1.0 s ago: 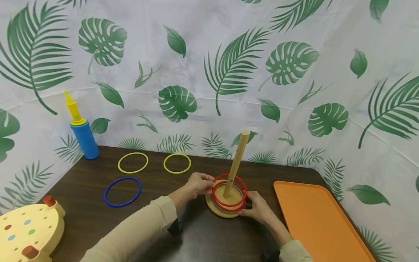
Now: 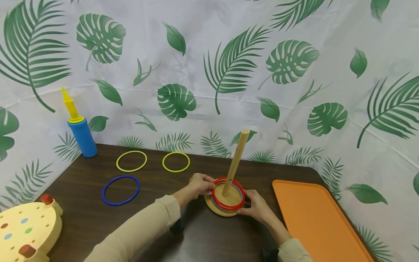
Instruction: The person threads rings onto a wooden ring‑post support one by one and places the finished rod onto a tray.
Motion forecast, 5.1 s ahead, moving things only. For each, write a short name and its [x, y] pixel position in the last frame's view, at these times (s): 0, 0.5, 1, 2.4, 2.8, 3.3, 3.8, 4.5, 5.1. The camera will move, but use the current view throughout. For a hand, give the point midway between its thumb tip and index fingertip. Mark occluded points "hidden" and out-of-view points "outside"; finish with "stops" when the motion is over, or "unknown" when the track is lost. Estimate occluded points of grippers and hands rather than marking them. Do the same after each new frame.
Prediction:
dark blue plastic ring: [121, 191] [121, 191] [121, 191] [121, 191] [121, 191] [121, 191] [121, 191] [125, 190] [141, 187]
left hand: [217, 184] [217, 185] [216, 185] [151, 165] [133, 168] [119, 170] [117, 176] [117, 181] [133, 178]

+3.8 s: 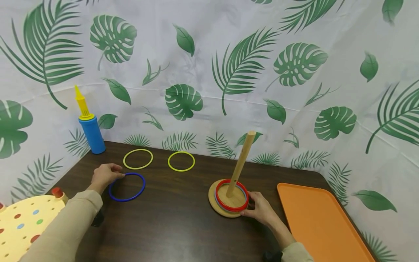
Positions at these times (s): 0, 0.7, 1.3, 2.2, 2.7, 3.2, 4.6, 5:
dark blue plastic ring: [127, 187] [131, 186] [147, 185] [187, 162] [215, 146] [242, 143] [235, 184] [232, 191]
left hand: [124, 173] [124, 178] [139, 175] [178, 153] [203, 139] [228, 135] [223, 175] [222, 180]

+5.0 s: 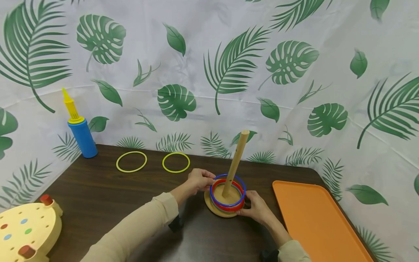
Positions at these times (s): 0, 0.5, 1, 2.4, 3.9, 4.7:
left hand: [217, 180] [219, 182] [219, 183] [215, 179] [167, 163] [167, 164]

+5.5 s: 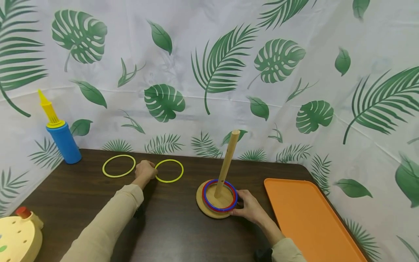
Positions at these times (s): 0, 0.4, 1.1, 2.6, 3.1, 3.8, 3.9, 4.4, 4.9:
bright yellow plastic ring: [169, 171] [169, 174] [170, 169] [210, 139] [229, 140] [236, 156] [235, 160] [222, 179] [220, 188]
left hand: [157, 169] [157, 173] [158, 170] [198, 138] [214, 136] [222, 150] [221, 155] [210, 174] [208, 181]

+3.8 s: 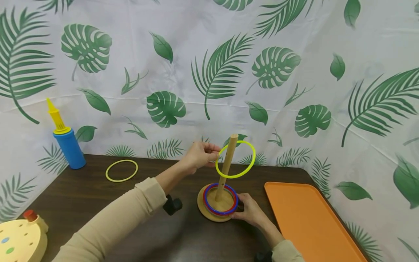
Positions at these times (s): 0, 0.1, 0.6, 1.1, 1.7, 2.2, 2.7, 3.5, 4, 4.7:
bright yellow plastic ring: [236, 159] [235, 163] [223, 183] [221, 192] [222, 196] stops
left hand: [222, 154] [221, 158] [210, 177] [209, 184] [211, 187] [211, 187] [211, 187] [208, 187] [186, 173] [141, 167]

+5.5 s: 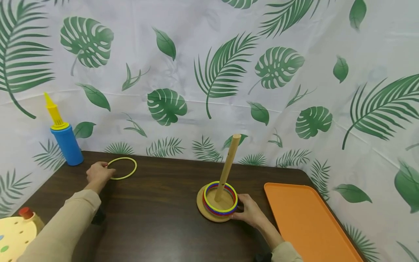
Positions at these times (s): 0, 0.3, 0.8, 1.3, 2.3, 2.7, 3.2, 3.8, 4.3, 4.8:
pale yellow plastic ring: [121, 168] [121, 168] [122, 171] [125, 175] [171, 149] [194, 144] [217, 141] [234, 152] [227, 179] [222, 193]
left hand: [112, 168] [108, 171] [107, 175] [109, 177] [161, 148] [182, 141] [205, 136] [222, 146] [215, 171] [211, 183]

